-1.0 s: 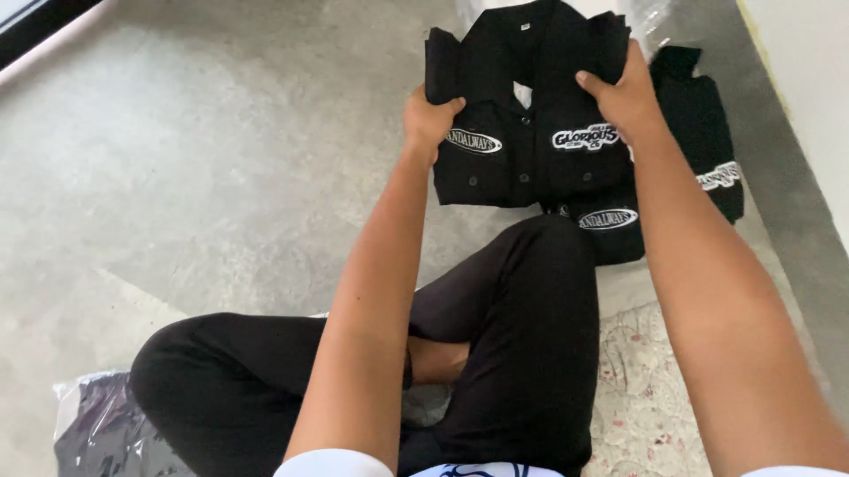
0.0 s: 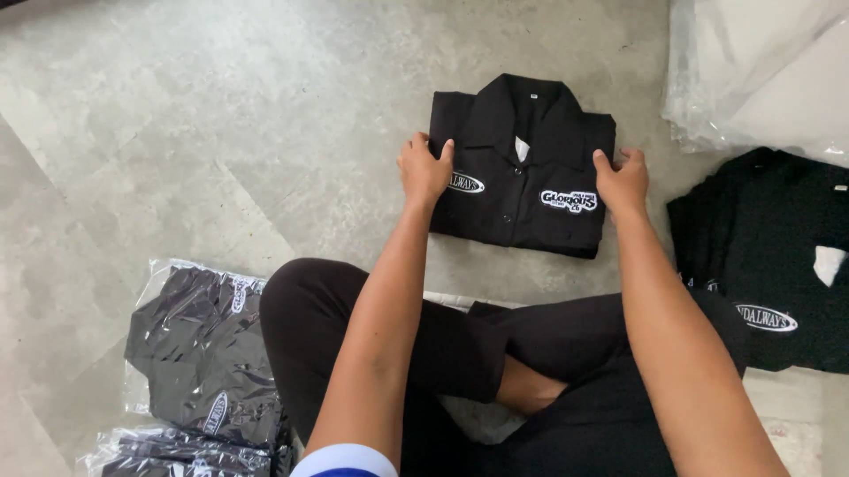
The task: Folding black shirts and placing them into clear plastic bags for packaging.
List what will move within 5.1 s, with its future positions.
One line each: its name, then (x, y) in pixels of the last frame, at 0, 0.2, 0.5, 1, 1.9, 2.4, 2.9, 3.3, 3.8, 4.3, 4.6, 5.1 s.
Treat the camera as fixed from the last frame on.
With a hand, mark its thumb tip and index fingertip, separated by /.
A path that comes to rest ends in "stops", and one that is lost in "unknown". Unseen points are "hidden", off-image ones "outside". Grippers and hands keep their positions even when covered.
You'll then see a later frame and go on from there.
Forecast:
left hand: (450, 143)/(427, 140) (451, 128)/(429, 133) (448, 116)/(435, 120) (437, 112)/(423, 92) (482, 126)/(459, 103) (471, 158)/(447, 127) (485, 250)/(480, 195) (468, 231)/(455, 193) (463, 200)/(434, 177) (439, 209)/(428, 207) (455, 210)/(434, 209) (460, 213)/(433, 180)
right hand: (595, 154)/(622, 153) (599, 140)/(617, 146) (599, 132)/(617, 138) (607, 133)/(634, 122) (557, 149)/(580, 123) (553, 160)/(578, 132) (485, 260)/(484, 213) (578, 228)/(595, 199) (572, 201)/(582, 202) (579, 237)/(607, 234) (585, 224)/(606, 220) (583, 209)/(618, 186)

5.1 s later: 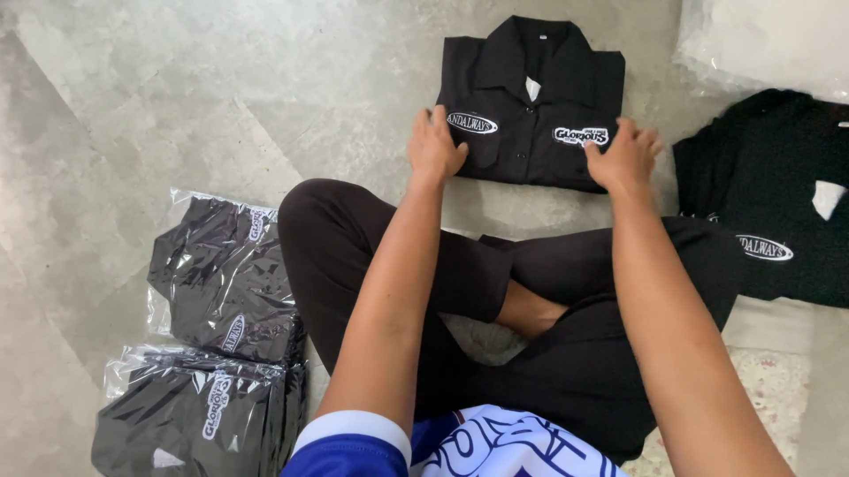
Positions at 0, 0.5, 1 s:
left hand: (467, 147)/(442, 113) (490, 149)/(476, 115) (491, 148)/(473, 108)
right hand: (587, 144)/(622, 122) (556, 130)/(570, 109) (552, 132)/(573, 103)

